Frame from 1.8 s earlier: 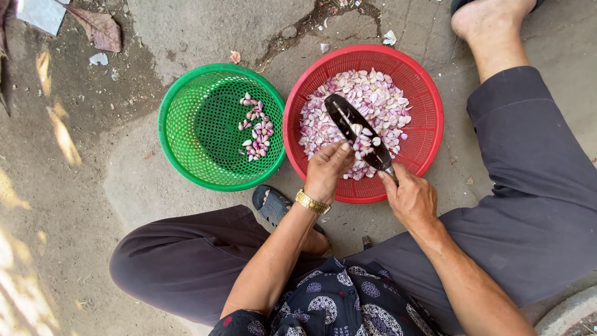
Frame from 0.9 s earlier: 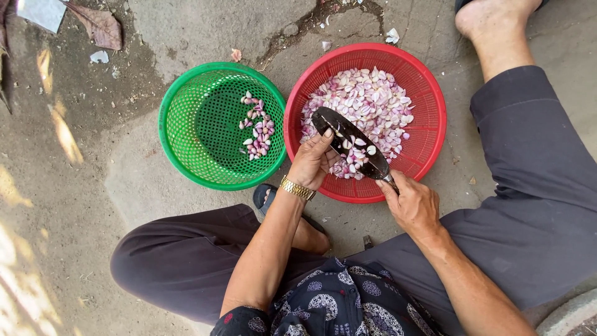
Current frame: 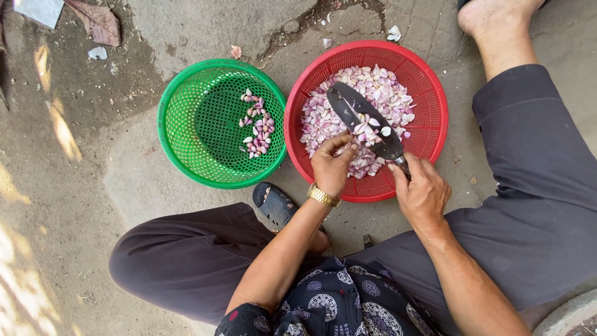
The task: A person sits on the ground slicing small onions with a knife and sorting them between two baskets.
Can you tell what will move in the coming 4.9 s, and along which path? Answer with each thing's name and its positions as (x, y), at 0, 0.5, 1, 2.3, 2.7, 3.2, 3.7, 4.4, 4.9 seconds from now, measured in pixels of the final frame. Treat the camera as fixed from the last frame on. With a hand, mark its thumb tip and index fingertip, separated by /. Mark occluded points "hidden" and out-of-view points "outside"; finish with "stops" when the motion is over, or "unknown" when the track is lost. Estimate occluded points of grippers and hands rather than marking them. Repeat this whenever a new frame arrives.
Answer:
black slotted slicing knife: (365, 121) (361, 126) (362, 127) (357, 131) (348, 137) (348, 137) (354, 129) (352, 137) (366, 124)
left hand: (356, 148)/(351, 139) (361, 145)/(361, 142) (352, 142)/(348, 139) (305, 118)/(309, 118) (319, 127)/(334, 130) (328, 132)/(333, 131) (341, 137)/(346, 139) (332, 131)/(340, 135) (334, 134)/(335, 125)
right hand: (393, 165)/(403, 154) (392, 170)/(401, 153) (393, 172)/(400, 154) (383, 173)/(388, 170) (378, 176)/(384, 171) (377, 175)/(382, 169) (383, 170)/(386, 167) (379, 177)/(387, 170) (387, 170)/(394, 166)

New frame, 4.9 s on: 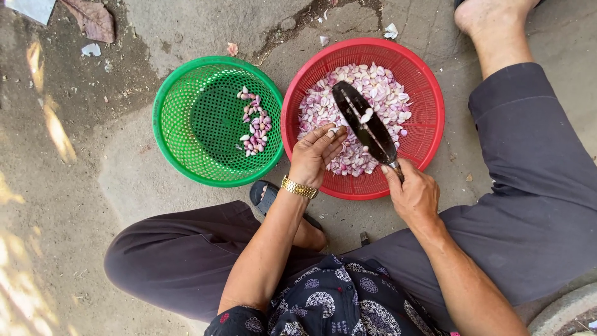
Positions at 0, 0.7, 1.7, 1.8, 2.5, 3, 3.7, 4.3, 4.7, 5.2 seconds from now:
black slotted slicing knife: (365, 123) (369, 121) (358, 126) (361, 125) (354, 128) (354, 131) (356, 129) (349, 139) (361, 119) (359, 124)
left hand: (332, 133)/(333, 124) (255, 103)/(253, 100) (312, 116)/(311, 115) (319, 124)/(319, 128) (332, 137)/(345, 139) (331, 132)/(343, 135) (346, 140)/(357, 147) (327, 128)/(339, 135) (338, 149)/(340, 137) (268, 113)/(260, 108)
right hand: (385, 169)/(392, 165) (387, 170)/(393, 166) (378, 171)/(386, 166) (379, 171)/(386, 167) (382, 167)/(386, 167) (380, 173)/(385, 170) (380, 171)/(387, 170) (377, 179)/(385, 176) (381, 166)/(390, 163) (381, 167)/(390, 164)

